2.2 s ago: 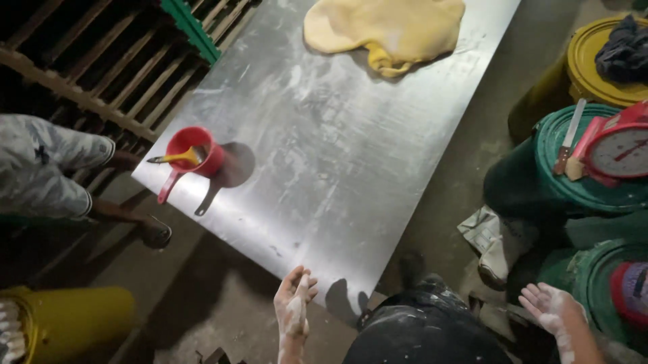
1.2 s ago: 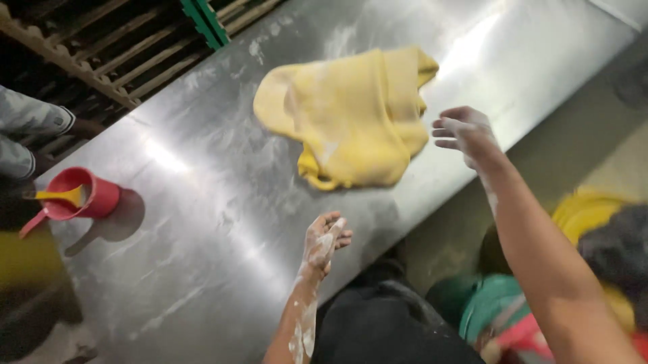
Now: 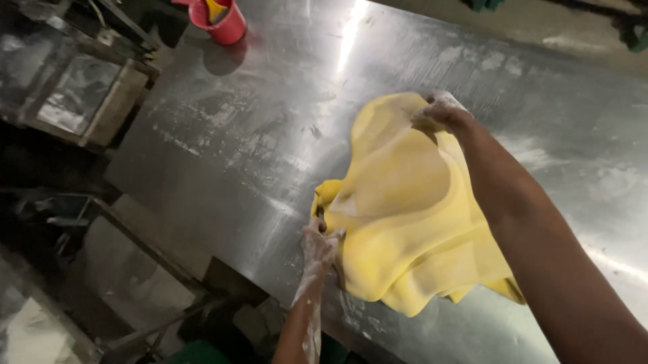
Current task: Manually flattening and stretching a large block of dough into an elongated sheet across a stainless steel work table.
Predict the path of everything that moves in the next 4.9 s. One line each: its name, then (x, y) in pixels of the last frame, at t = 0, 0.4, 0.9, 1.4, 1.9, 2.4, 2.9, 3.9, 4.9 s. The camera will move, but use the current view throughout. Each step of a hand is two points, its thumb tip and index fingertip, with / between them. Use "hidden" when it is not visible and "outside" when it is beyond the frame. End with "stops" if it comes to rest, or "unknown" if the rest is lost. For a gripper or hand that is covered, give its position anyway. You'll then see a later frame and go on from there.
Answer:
yellow dough sheet: (410, 207) (404, 217) (405, 184) (508, 254) (469, 235) (420, 202) (380, 188) (373, 216) (363, 240)
left hand: (342, 230)/(324, 229) (342, 219)/(345, 216) (393, 259)/(396, 245) (490, 340)/(492, 323) (367, 168)/(358, 162) (351, 140)/(344, 134) (330, 191)/(322, 163) (326, 206)/(319, 206) (310, 218)/(319, 216)
right hand: (415, 114)/(417, 106) (411, 131)/(411, 113) (511, 116)/(519, 104) unknown

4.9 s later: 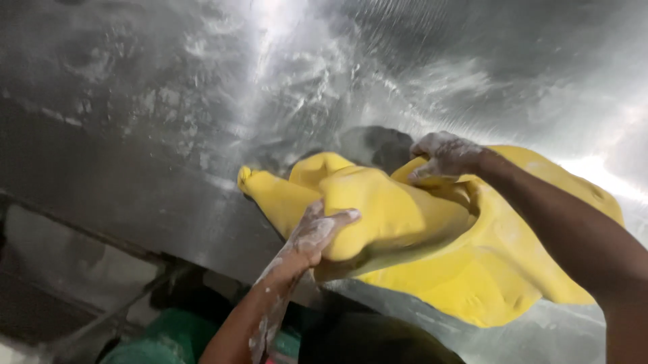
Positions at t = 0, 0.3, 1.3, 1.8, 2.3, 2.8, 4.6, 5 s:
yellow dough sheet: (435, 227) (449, 219) (416, 171) (434, 154) (552, 169) (531, 135) (549, 106) (522, 149)
left hand: (349, 209)/(353, 203) (340, 162)/(348, 145) (360, 259)/(357, 260) (404, 213)/(399, 205) (603, 257)/(594, 234) (478, 226)/(469, 218) (403, 155)/(395, 151) (307, 137)/(285, 132)
right hand: (416, 175)/(424, 159) (532, 138)/(533, 133) (515, 128)/(519, 129) (532, 147)/(516, 129) outside outside (647, 14)/(636, 5) (402, 80)/(402, 65)

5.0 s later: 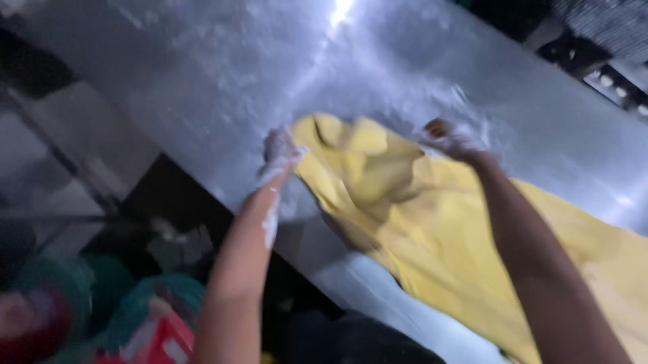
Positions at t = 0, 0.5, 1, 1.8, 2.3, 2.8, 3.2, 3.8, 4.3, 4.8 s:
yellow dough sheet: (496, 253) (505, 266) (485, 259) (497, 270) (439, 244) (412, 255) (414, 255) (393, 260) (413, 239) (414, 217)
left hand: (315, 143)/(298, 128) (314, 179)/(320, 169) (358, 138)/(349, 134) (354, 198)/(370, 175) (250, 63)/(240, 46) (368, 141)/(364, 134) (363, 171)/(371, 161) (348, 116)/(363, 96) (362, 131)/(370, 114) (358, 152)/(360, 145)
right hand: (424, 139)/(429, 127) (377, 210)/(386, 185) (359, 167)/(382, 161) (366, 226)/(379, 230) (404, 122)/(420, 108) (417, 189)/(432, 182) (420, 202)/(429, 181) (443, 232)/(459, 230) (348, 283)/(346, 277) (361, 262)/(355, 276)

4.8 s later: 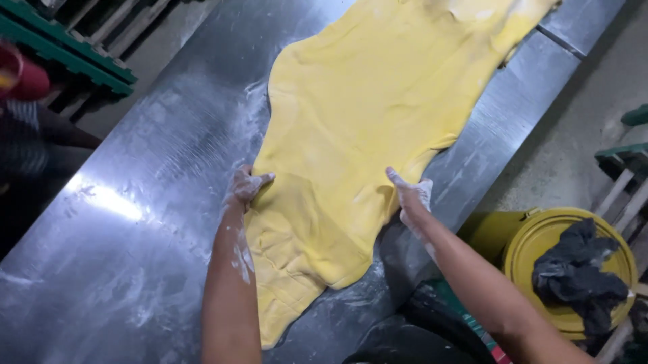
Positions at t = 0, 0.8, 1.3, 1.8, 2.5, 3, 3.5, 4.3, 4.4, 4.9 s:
yellow dough sheet: (364, 111) (351, 116) (344, 102) (290, 107) (290, 107) (290, 107) (290, 107) (290, 107) outside outside
left hand: (274, 175)/(269, 173) (181, 216)/(184, 208) (231, 249)/(223, 240) (75, 316)/(75, 314) (235, 230)/(228, 228) (399, 88)/(386, 88) outside/(457, 1) outside outside outside
right hand: (394, 170)/(412, 177) (400, 205)/(374, 194) (313, 214)/(322, 211) (257, 290)/(260, 281) (500, 140)/(496, 138) (617, 11)/(606, 14) outside outside outside outside

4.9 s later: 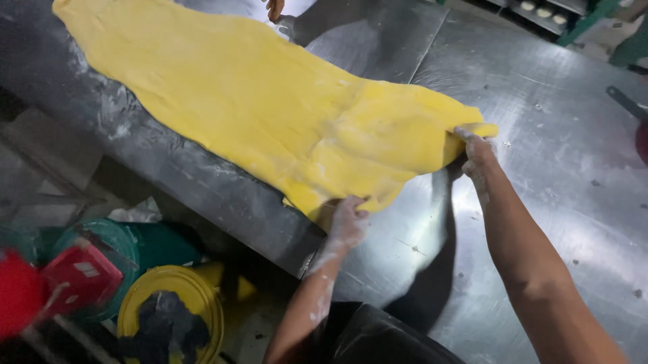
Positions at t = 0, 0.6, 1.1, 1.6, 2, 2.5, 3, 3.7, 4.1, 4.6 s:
yellow dough sheet: (263, 101) (229, 106) (252, 117) (245, 126) (244, 122) (371, 174) (414, 166) (340, 161) (359, 158) (422, 186)
left hand: (366, 212)/(363, 204) (259, 179)/(248, 168) (306, 222)/(313, 221) (315, 212)/(319, 206) (327, 208)/(316, 197) (583, 349)/(572, 307) (472, 315)/(473, 293) (401, 256)/(398, 251) (423, 244)/(412, 234) (467, 289)/(464, 271)
right hand: (459, 127)/(460, 123) (370, 33)/(373, 23) (384, 144)/(400, 131) (385, 164)/(378, 153) (372, 165)/(364, 149) unknown

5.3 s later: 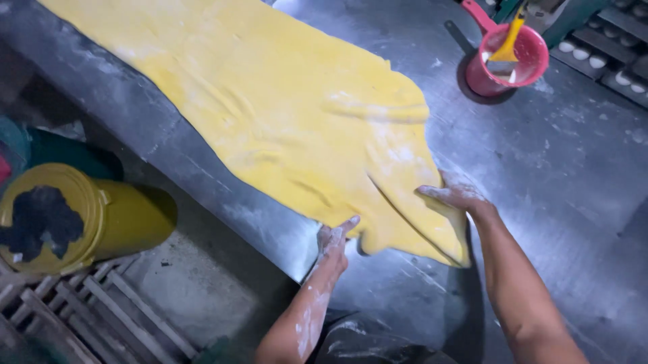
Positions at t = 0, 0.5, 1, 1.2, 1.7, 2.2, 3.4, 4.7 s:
yellow dough sheet: (243, 81) (305, 114) (314, 125) (311, 131) (329, 139) (297, 138) (325, 141) (385, 185)
left hand: (353, 216)/(344, 210) (344, 221)/(328, 215) (375, 216)/(347, 211) (400, 245)/(380, 232) (412, 308)/(411, 304) (298, 197)/(288, 205) (339, 249)/(342, 243) (463, 306)/(441, 292)
right hand: (418, 187)/(425, 175) (436, 180)/(437, 172) (449, 179)/(452, 174) (490, 200)/(485, 196) (557, 247)/(566, 248) (412, 128)/(420, 112) (477, 136)/(484, 141) (566, 246)/(583, 247)

